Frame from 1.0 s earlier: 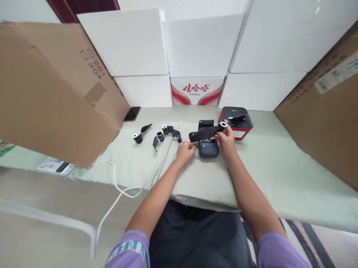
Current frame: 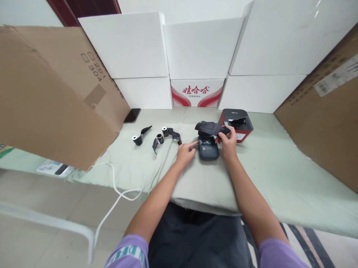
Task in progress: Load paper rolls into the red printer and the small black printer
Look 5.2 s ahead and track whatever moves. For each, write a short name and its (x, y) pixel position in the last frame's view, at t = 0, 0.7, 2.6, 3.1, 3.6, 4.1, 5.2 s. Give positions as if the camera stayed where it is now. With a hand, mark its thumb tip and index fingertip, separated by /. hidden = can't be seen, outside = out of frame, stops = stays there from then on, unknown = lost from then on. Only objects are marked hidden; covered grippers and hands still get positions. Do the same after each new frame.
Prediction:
black paper roll with white end: (227, 131) (254, 135) (165, 133) (173, 139) stops
black paper roll with white end: (137, 140) (137, 140) (137, 140) (137, 140) (137, 140) (137, 140) (196, 137)
right hand: (219, 133)/(223, 128) (243, 136)/(250, 133) (166, 141)/(168, 134) (239, 134)/(240, 129) (223, 130)/(254, 121) (223, 135)/(235, 124) (224, 135)/(234, 125)

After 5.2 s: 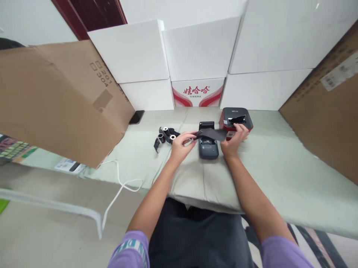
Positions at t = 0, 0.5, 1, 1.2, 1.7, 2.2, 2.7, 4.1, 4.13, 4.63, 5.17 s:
black paper roll with white end: (194, 136) (205, 137) (208, 137) (208, 137) (208, 140) hidden hidden hidden hidden hidden hidden
left hand: (195, 140)/(195, 138) (204, 136)/(202, 135) (206, 136)/(205, 135) (206, 137)/(208, 133) (206, 127)/(204, 121) (206, 141)/(203, 133) stops
right hand: (223, 134)/(233, 123) (224, 133)/(232, 123) (224, 132)/(233, 123) (224, 132)/(232, 123) (225, 132)/(232, 123) (225, 132)/(229, 125) (217, 140)/(216, 139) (211, 140)/(214, 135) (211, 140)/(214, 135) (212, 141)/(214, 136) (200, 156)/(215, 147)

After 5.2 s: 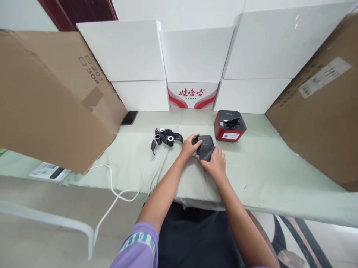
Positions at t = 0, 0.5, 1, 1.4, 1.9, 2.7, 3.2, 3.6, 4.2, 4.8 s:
small black printer: (205, 147) (240, 153) (247, 156) stops
red printer with black lid: (229, 126) (229, 126) (229, 126) (230, 126) (209, 140) (206, 143) (209, 143) stops
white paper roll with dark tail: hidden hidden hidden hidden hidden (205, 141) (199, 136) (194, 131) (168, 156) (168, 156)
left hand: (202, 141)/(201, 135) (202, 141)/(203, 137) (207, 139)/(209, 135) (222, 122)/(223, 121) (198, 139)/(200, 137) (194, 144)/(192, 143) (207, 141)/(209, 138) (194, 135)/(196, 125) (162, 149)/(159, 142) (170, 135)/(169, 133)
right hand: (198, 156)/(212, 147) (231, 160)/(245, 154) (251, 157)/(261, 141) (232, 133)/(231, 121) (212, 151)/(214, 133) (222, 134)/(217, 131) (223, 133)/(217, 132) stops

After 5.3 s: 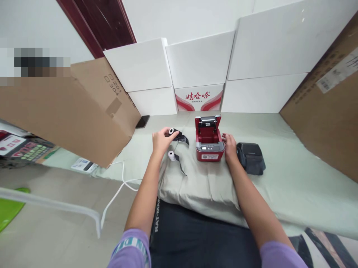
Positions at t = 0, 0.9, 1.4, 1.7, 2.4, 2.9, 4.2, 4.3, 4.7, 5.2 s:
red printer with black lid: (209, 144) (209, 144) (209, 144) (209, 144) (209, 144) (209, 143) (217, 131) (223, 122) (238, 125) (235, 125)
black paper roll with white end: (171, 132) (208, 138) (211, 138) (214, 145) (212, 145) (208, 143) hidden hidden hidden hidden
left hand: (178, 132)/(174, 133) (210, 136)/(207, 132) (209, 133)/(210, 137) (215, 157)/(217, 146) (206, 152)/(213, 149) (196, 132)/(198, 127) (220, 143)/(206, 119) (227, 135)/(212, 113) (239, 135)/(226, 113) (185, 153)/(186, 142)
right hand: (226, 134)/(223, 135) (226, 134)/(223, 135) (227, 134)/(223, 135) (226, 134)/(222, 134) (226, 134)/(223, 133) (219, 115)/(215, 116) (217, 142)/(219, 123) (223, 134)/(227, 114) (239, 134)/(240, 119) (270, 149)/(264, 145)

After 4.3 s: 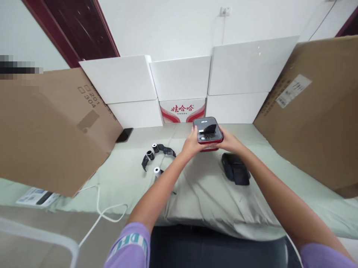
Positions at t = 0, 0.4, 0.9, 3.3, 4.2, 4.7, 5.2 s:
small black printer: (235, 168) (235, 168) (235, 168) (193, 168) (194, 165) stops
red printer with black lid: (208, 133) (221, 136) stops
left hand: (212, 146)/(197, 125) (223, 145)/(209, 125) (172, 169)/(172, 156) (191, 182)/(186, 162) (191, 179)/(186, 162) (188, 179)/(186, 162) (188, 178)/(185, 161)
right hand: (209, 146)/(210, 126) (223, 144)/(222, 130) (251, 157)/(246, 154) (203, 153)/(202, 147) (206, 154)/(201, 151) (205, 157)/(201, 154) (201, 156)/(200, 148)

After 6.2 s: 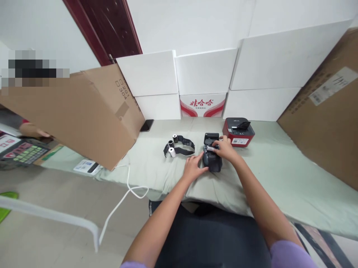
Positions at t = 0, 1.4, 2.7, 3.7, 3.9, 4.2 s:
black paper roll with white end: (211, 149) (213, 133) (178, 133) (177, 136) stops
left hand: (207, 167)/(203, 152) (211, 168)/(204, 157) (204, 167)/(205, 160) (204, 165)/(203, 152) stops
right hand: (212, 148)/(211, 146) (211, 136)/(212, 132) (176, 135)/(177, 132) (177, 138)/(177, 136) (178, 140)/(177, 139) (179, 142)/(177, 138)

